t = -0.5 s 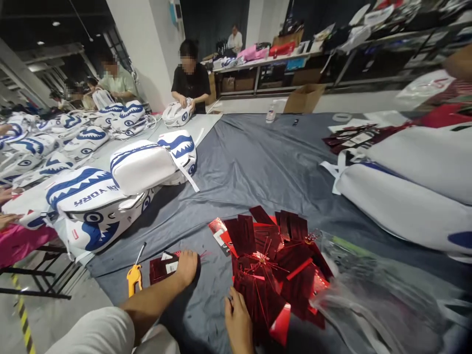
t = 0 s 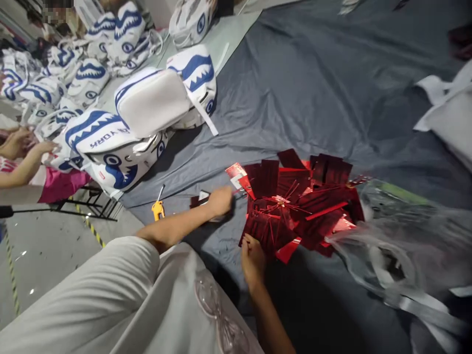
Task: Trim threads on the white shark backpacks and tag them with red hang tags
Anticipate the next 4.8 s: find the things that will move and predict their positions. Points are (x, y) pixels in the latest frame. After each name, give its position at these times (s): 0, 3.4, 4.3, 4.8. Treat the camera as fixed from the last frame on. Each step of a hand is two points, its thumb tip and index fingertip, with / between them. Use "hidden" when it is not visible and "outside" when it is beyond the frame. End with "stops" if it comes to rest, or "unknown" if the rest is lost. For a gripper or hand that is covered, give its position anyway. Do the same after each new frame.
yellow-handled thread trimming tool: (158, 208) (177, 199) (199, 222) (215, 239)
white shark backpack: (153, 102) (154, 209) (170, 200) (166, 202)
left hand: (232, 200)/(232, 196) (122, 195)/(137, 197) (167, 265)/(172, 235) (152, 225)/(160, 221)
right hand: (245, 241)/(242, 235) (153, 209)/(168, 209) unknown

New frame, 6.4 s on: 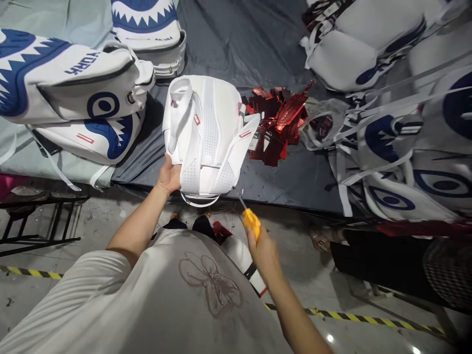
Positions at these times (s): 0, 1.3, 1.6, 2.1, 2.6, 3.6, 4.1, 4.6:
yellow-handled thread trimming tool: (251, 221) (250, 219) (246, 214) (259, 208) (218, 195) (239, 193) (264, 230) (236, 157)
white shark backpack: (205, 138) (217, 122) (225, 154) (227, 153) (231, 152) (227, 155) (225, 165) (243, 96)
left hand: (168, 150)/(194, 154) (193, 159)/(189, 143) (200, 225)/(202, 212) (236, 140)/(236, 140) (262, 132)/(249, 135) (265, 130)/(249, 135) (258, 130)/(244, 135) outside
right hand: (245, 222)/(246, 223) (247, 229)/(246, 218) (245, 217)/(241, 218) (257, 210)/(255, 211) (223, 198)/(227, 195) (236, 198)/(241, 196) (263, 233)/(260, 229) (228, 161)/(224, 163)

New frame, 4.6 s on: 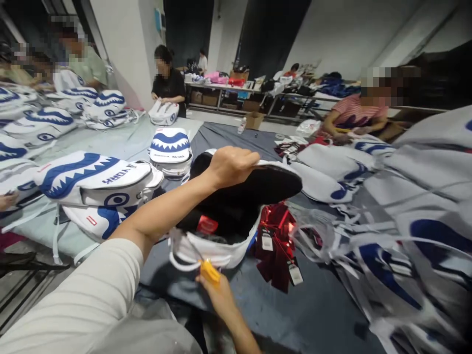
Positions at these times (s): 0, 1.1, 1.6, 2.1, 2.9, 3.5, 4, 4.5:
yellow-handled thread trimming tool: (209, 271) hidden (212, 252) (240, 263) (196, 247) (242, 267) (247, 251) (226, 353)
white shark backpack: (225, 206) (236, 164) stops
white shark backpack: (96, 179) (1, 193) (97, 104) (179, 261) (176, 258) (179, 255) (185, 251) hidden
left hand: (256, 165)/(245, 166) (116, 149)/(118, 149) outside (146, 311)/(140, 319) (138, 260)/(150, 268) (190, 312)/(187, 273) (183, 276)/(183, 261) unknown

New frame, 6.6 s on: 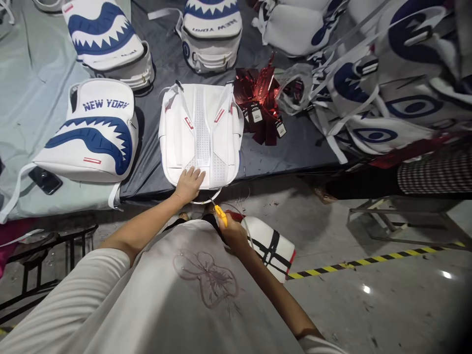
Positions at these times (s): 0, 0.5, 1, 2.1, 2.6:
yellow-handled thread trimming tool: (220, 213) (255, 214) (256, 193) (236, 186) (267, 170)
white shark backpack: (201, 136) (212, 101) (218, 139) (224, 116) (216, 124)
left hand: (196, 187)/(205, 173) (189, 142)/(191, 140) (203, 165)/(200, 147) (226, 106)/(214, 118) (214, 108)/(206, 129)
right hand: (219, 218)/(223, 216) (251, 220)/(248, 208) (255, 195)/(250, 192) (244, 187)/(246, 187) (255, 169)/(262, 168)

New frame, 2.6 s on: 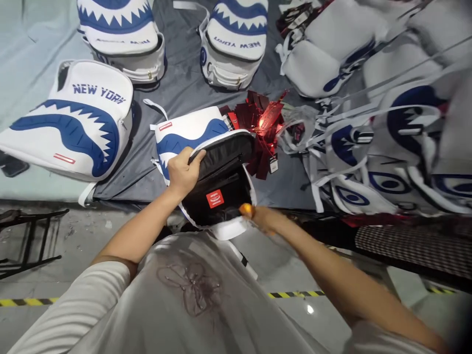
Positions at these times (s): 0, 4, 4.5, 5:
yellow-handled thread trimming tool: (249, 211) hidden hidden (262, 171)
white shark backpack: (205, 165) (233, 6) stops
white shark backpack: (122, 34) (120, 22) outside (185, 172)
left hand: (206, 151)/(194, 166) (165, 55)/(160, 44) outside (133, 199)/(130, 191)

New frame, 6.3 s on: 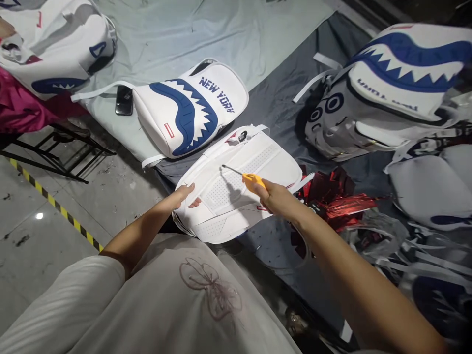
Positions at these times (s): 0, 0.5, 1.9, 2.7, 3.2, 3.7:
yellow-handled thread trimming tool: (254, 182) hidden (297, 281) (222, 257) (238, 243) (242, 259)
white shark backpack: (237, 184) (232, 186) (253, 191) (250, 189) (256, 189) (256, 187)
left hand: (195, 183)/(196, 192) (214, 206)/(215, 189) (228, 214)/(226, 202) (210, 176)/(223, 187) (215, 174)/(227, 188) (218, 176)/(229, 189)

